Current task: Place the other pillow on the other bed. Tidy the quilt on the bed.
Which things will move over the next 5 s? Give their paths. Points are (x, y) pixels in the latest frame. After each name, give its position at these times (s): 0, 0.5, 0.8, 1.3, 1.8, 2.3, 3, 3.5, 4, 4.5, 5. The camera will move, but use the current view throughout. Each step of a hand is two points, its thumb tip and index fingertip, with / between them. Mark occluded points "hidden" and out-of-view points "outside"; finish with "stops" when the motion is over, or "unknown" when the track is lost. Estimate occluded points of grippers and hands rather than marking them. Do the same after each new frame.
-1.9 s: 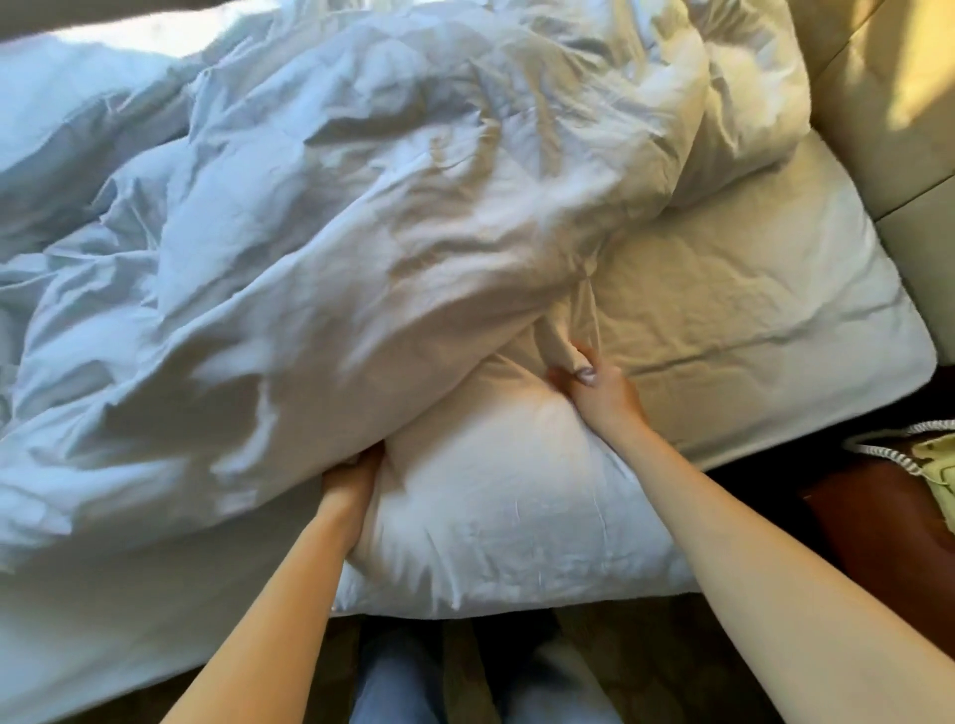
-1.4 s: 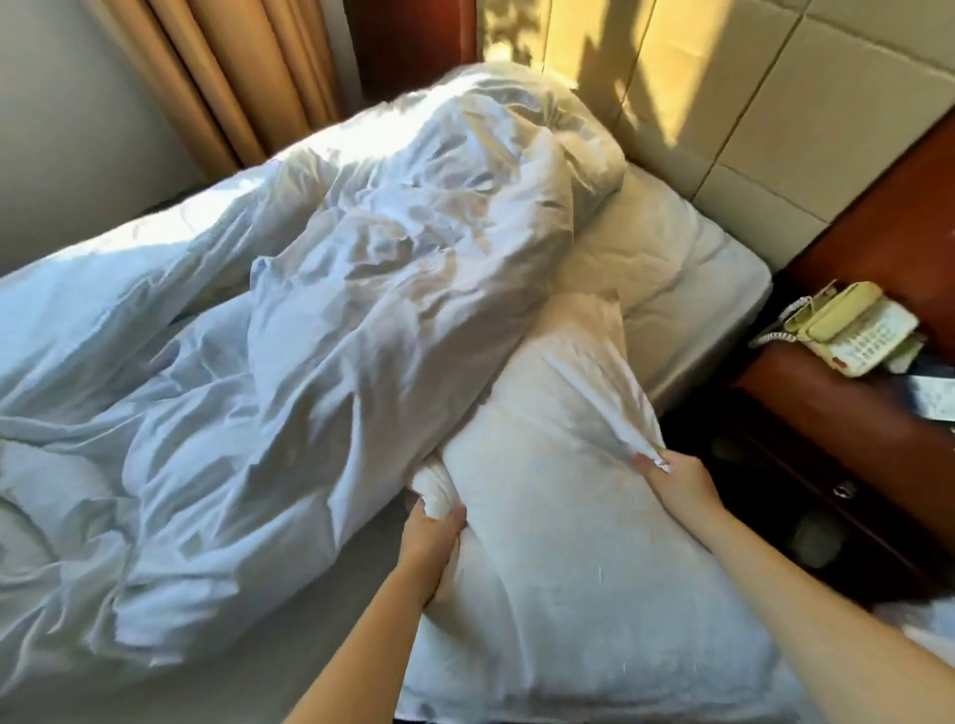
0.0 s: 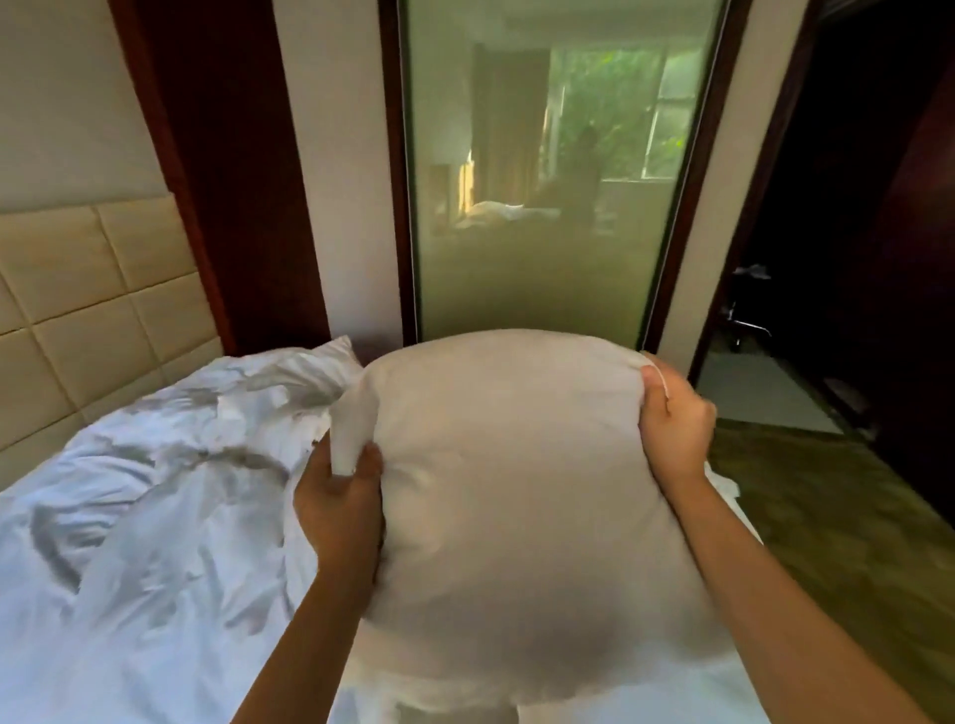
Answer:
white pillow: (522, 515) (525, 423) (527, 424) (529, 469) (474, 429) hidden hidden hidden hidden hidden hidden
left hand: (367, 443)/(353, 422) (521, 434)/(501, 411) (540, 443)/(514, 424) (536, 463)/(516, 445) outside unknown
right hand: (657, 367)/(644, 352) (591, 408)/(600, 413) (547, 447)/(554, 443) (543, 464)/(547, 449) (323, 482)/(324, 471) unknown

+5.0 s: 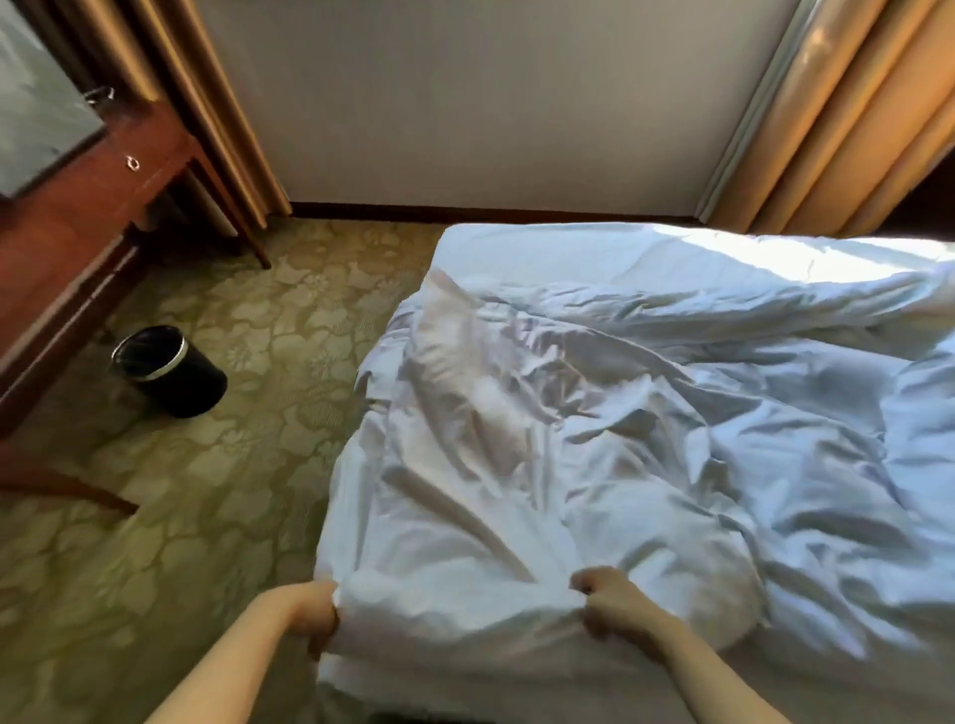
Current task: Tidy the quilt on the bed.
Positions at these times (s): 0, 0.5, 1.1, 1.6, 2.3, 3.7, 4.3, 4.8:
white quilt: (664, 470) (674, 560) (594, 450) (519, 400) (612, 407) (820, 416) (820, 416) (844, 412)
left hand: (319, 654)/(330, 636) outside (402, 419)/(354, 435) (279, 236)/(291, 235) (495, 433)/(490, 429) outside outside outside
right hand: (591, 624)/(585, 613) outside (598, 440)/(626, 385) (515, 337)/(557, 300) (636, 476)/(645, 453) outside outside outside

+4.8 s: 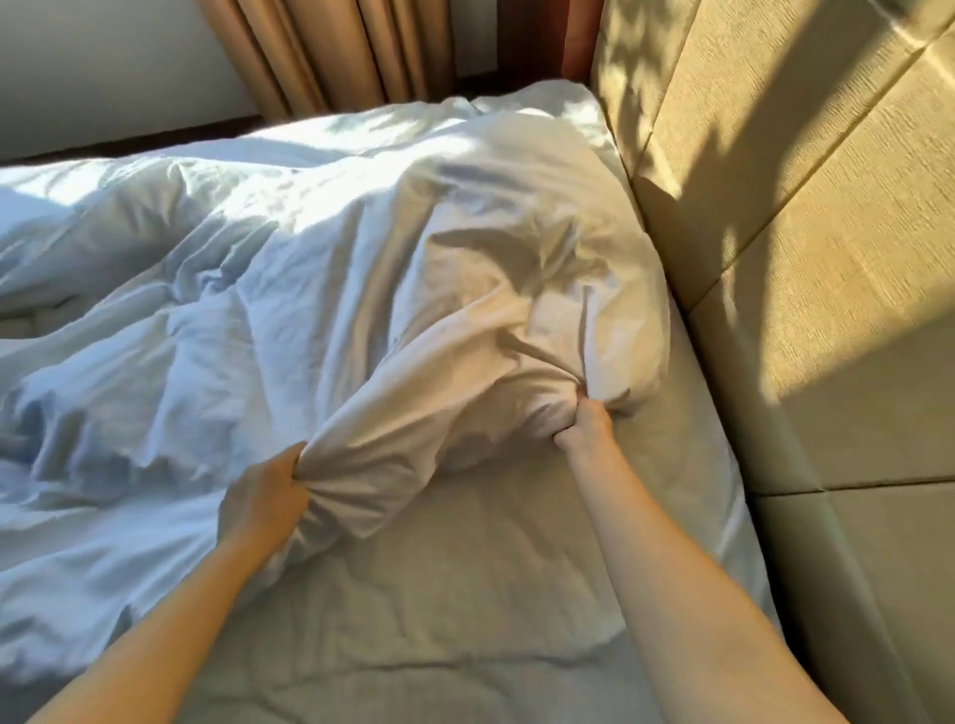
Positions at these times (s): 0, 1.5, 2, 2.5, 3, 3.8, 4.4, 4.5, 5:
white quilt: (313, 351) (295, 441) (265, 432) (246, 424) outside stops
left hand: (284, 486)/(312, 450) (172, 519)/(145, 458) outside/(4, 365) (55, 526)/(66, 514) outside unknown
right hand: (564, 385)/(556, 380) (435, 456)/(441, 391) (354, 307)/(353, 301) (260, 424)/(279, 405) outside outside outside outside outside

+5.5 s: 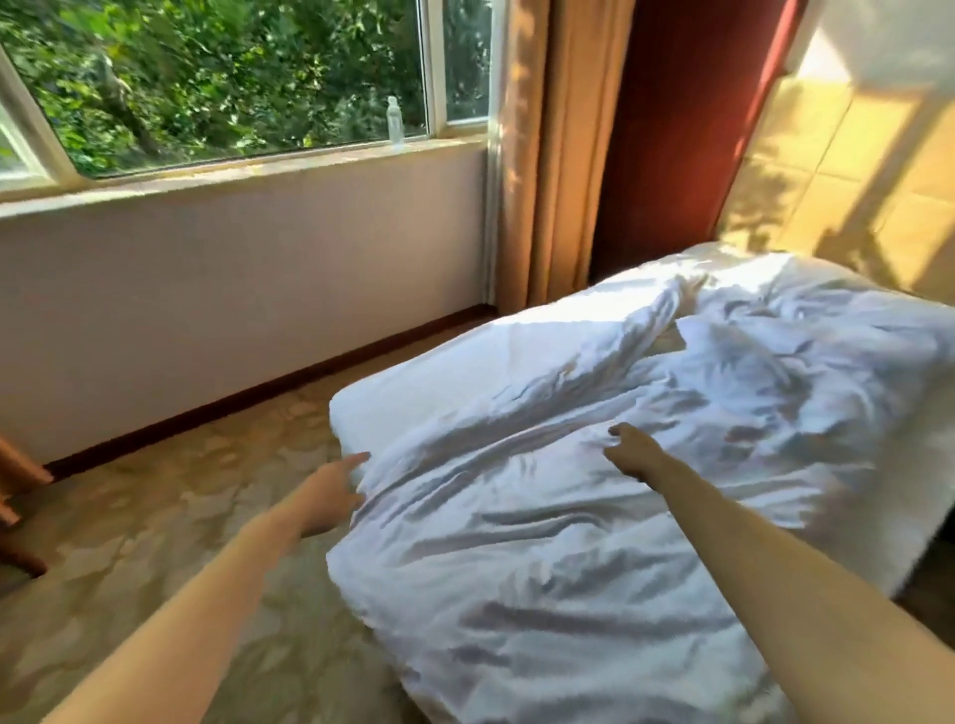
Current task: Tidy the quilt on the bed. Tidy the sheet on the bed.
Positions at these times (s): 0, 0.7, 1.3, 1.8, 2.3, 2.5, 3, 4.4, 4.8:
left hand: (365, 492)/(365, 447) (335, 336)/(353, 317) (369, 264)/(393, 256) (410, 220)/(429, 217) (473, 211)/(489, 211) (509, 209)/(524, 210) (558, 250)/(572, 259) unknown
right hand: (610, 446)/(611, 430) (478, 334)/(492, 331) (460, 314)/(482, 318) (476, 253)/(493, 262) (500, 257)/(511, 268) (500, 249)/(510, 260) (495, 303)/(497, 319) unknown

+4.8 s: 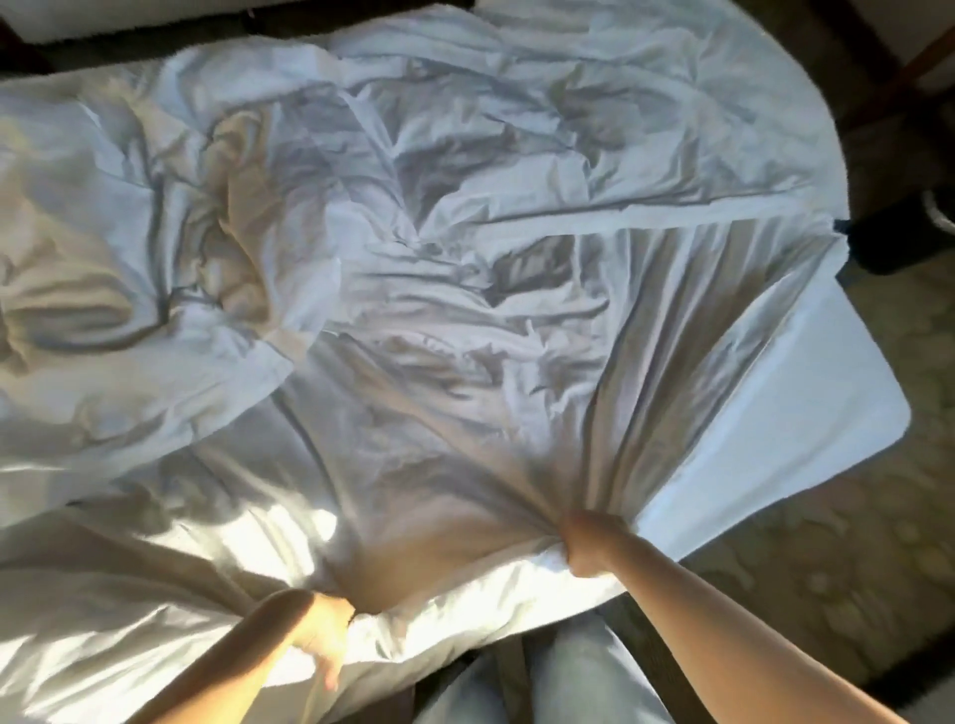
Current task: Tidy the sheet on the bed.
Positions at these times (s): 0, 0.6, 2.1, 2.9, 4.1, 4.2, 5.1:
white quilt: hidden (402, 293) (706, 251) (683, 276) (725, 211) (751, 225) (925, 344)

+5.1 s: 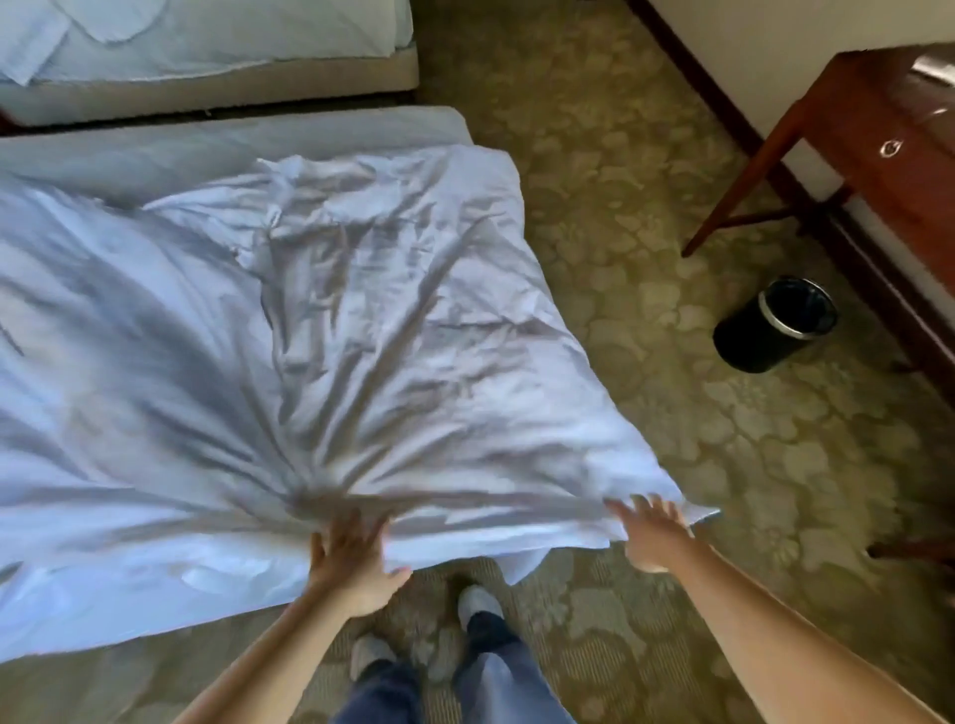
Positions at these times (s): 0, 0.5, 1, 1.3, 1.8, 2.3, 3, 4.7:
white quilt: (284, 381) (232, 312) (232, 312) (232, 312) (232, 312) (232, 312) outside outside
left hand: (406, 555)/(379, 500) (243, 537)/(226, 510) outside outside outside outside outside outside
right hand: (637, 529)/(613, 498) (534, 416)/(516, 402) (98, 443)/(73, 425) outside outside outside outside outside

